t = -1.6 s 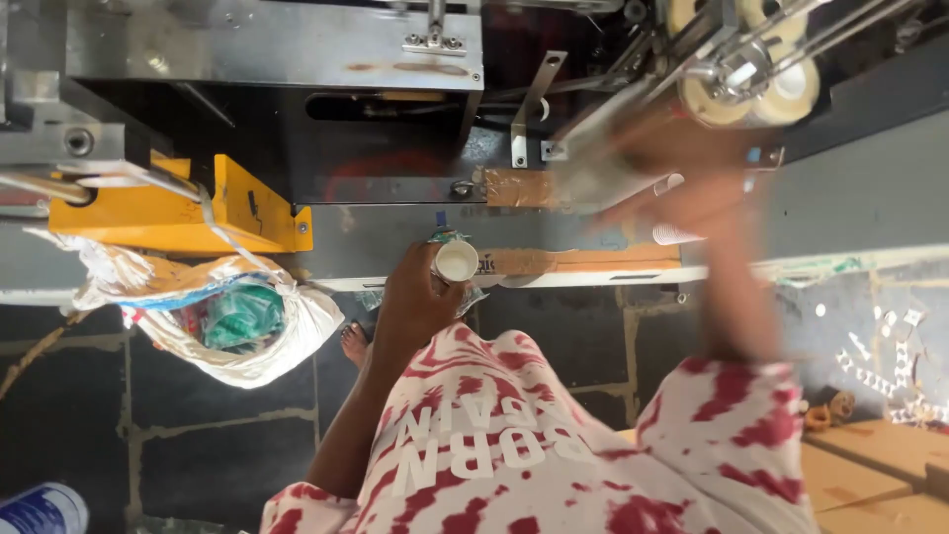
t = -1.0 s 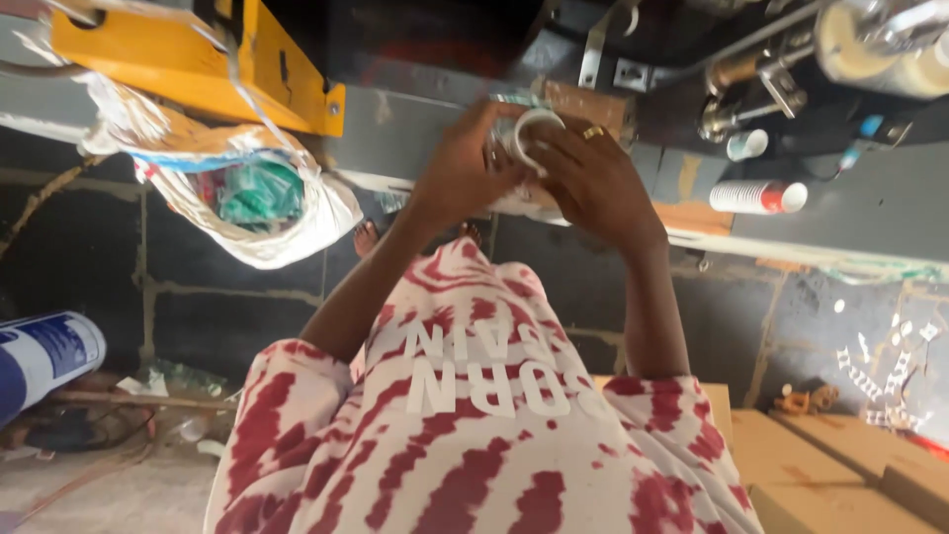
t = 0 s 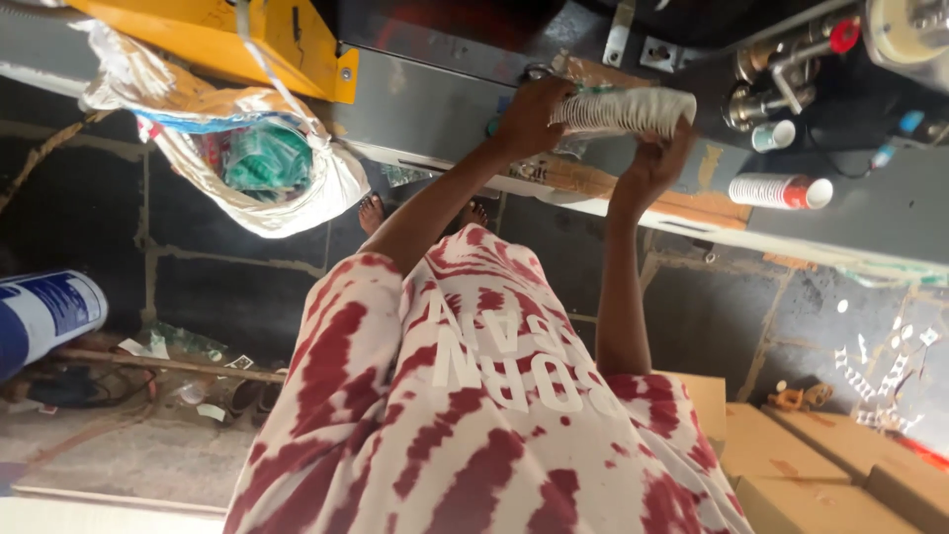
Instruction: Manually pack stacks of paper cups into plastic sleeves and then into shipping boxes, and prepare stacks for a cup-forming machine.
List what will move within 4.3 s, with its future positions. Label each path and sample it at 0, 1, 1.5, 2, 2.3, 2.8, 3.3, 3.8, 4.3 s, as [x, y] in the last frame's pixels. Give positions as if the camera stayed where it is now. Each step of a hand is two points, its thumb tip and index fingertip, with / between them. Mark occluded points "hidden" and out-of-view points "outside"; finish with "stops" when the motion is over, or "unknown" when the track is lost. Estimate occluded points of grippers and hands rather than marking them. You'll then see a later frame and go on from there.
stack of paper cups in a green-printed plastic sleeve: [615, 111] [414, 85] [411, 89] [414, 98] [423, 106] [425, 110] [522, 158] [585, 242] [625, 251]
left hand: [563, 129]/[570, 89] [380, 93]/[377, 34] [480, 135]/[497, 105] [458, 131]/[466, 69] [372, 131]/[377, 55] [414, 135]/[420, 86] [540, 162]/[542, 144] [554, 254]/[601, 204] [609, 275]/[613, 257]
right hand: [638, 133]/[655, 111] [490, 127]/[494, 102] [925, 65]/outside unknown

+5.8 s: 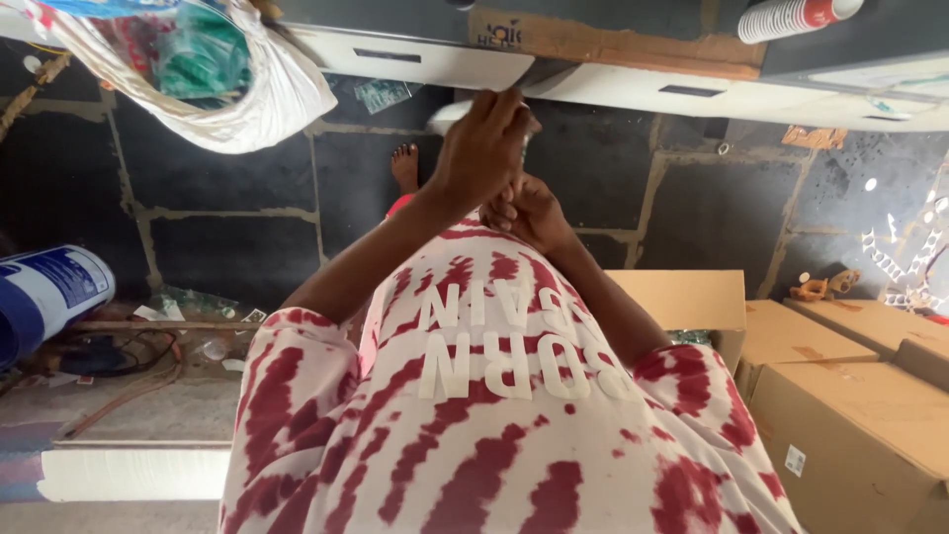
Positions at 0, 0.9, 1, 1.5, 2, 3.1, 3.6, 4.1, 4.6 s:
stack of paper cups in a green-printed plastic sleeve: [482, 126] [456, 107] [448, 118] [474, 141] [409, 121] [417, 153] [466, 178] [538, 146] [641, 269]
left hand: [520, 130]/[522, 118] [434, 111]/[446, 73] [423, 113]/[432, 73] [413, 112]/[422, 95] [407, 112]/[410, 101] [433, 122]/[444, 127] [479, 161]/[484, 171] [546, 145]/[550, 147] [590, 312]/[612, 301]
right hand: [515, 181]/[513, 192] [471, 87]/[454, 73] [452, 94]/[447, 81] [416, 127]/[417, 93] [433, 133]/[435, 107] [427, 134]/[430, 112] [537, 129]/[548, 157] [623, 146]/[628, 153] [617, 270]/[619, 261]

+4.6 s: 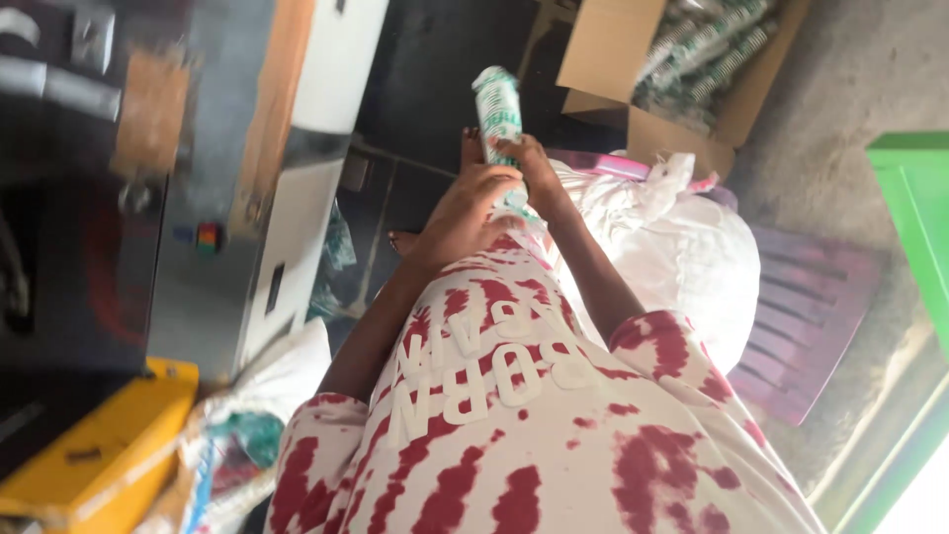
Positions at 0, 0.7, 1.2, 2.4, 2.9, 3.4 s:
stack of paper cups in a green-printed plastic sleeve: [503, 136] [628, 127] [680, 65] [655, 84] [676, 44] [673, 60]
stack of paper cups in a green-printed plastic sleeve: hidden hidden hidden [699, 4] [674, 4] outside
left hand: [521, 223]/[518, 194] [638, 20]/[623, 16] outside [710, 14]/[708, 14] [673, 15]/outside [686, 14]/outside
right hand: [501, 159]/[497, 146] [611, 124]/[626, 137] [667, 42]/[675, 72] [682, 82]/[671, 84] [675, 39]/[706, 52] [665, 79]/[688, 92]

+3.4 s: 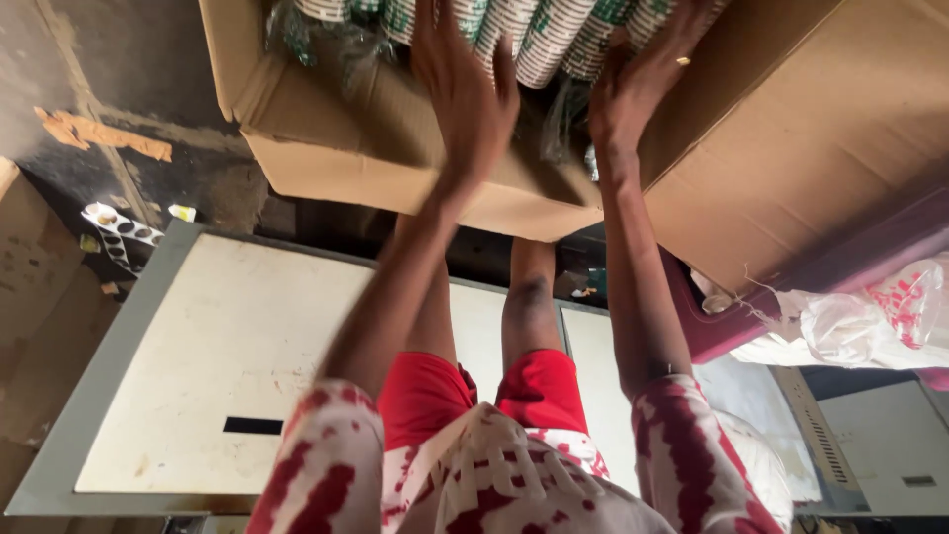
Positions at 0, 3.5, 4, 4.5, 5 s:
left hand: [511, 35]/outside [439, 22]/outside outside [464, 179]/[456, 156] [458, 253]/[428, 218]

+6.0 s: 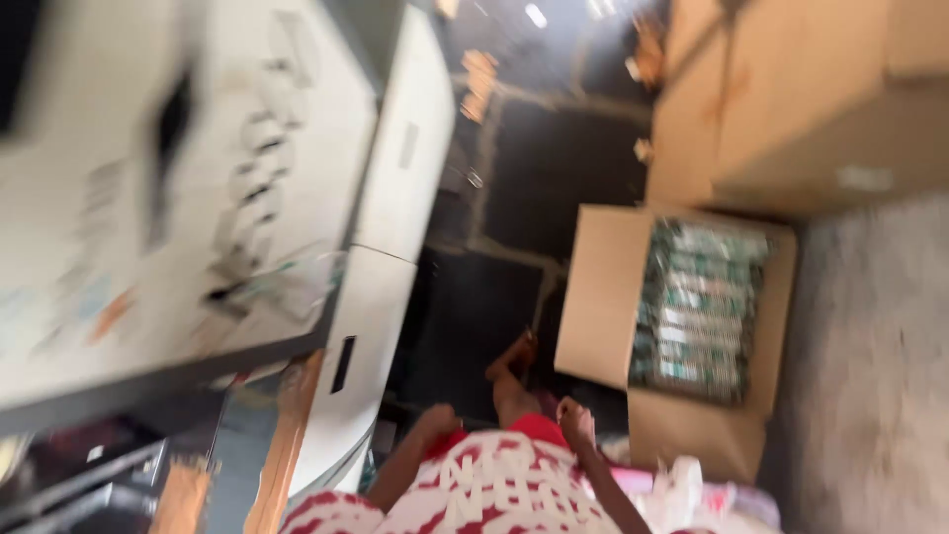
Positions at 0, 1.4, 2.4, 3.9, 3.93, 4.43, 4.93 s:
left hand: [465, 420]/[453, 421] outside outside outside outside outside outside
right hand: [563, 406]/[555, 409] [79, 455]/[75, 461] outside outside outside outside outside

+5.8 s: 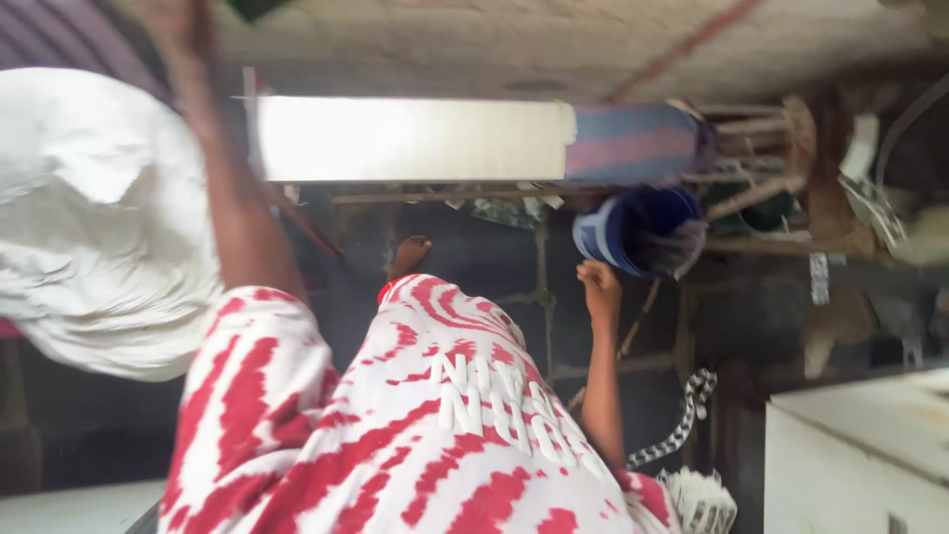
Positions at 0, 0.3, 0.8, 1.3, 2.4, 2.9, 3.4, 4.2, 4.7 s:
green window shutter: [259, 9] outside outside outside outside outside outside hidden hidden
brown tape-wrapped block: hidden hidden outside hidden [174, 114] [160, 130] [217, 110] [573, 92] [572, 125]
left hand: outside [314, 44]/[280, 19] [365, 30]/[357, 18] unknown
right hand: [581, 267]/[582, 262] [462, 149]/[475, 121] [414, 63]/[495, 22] [400, 75]/[446, 47] outside unknown

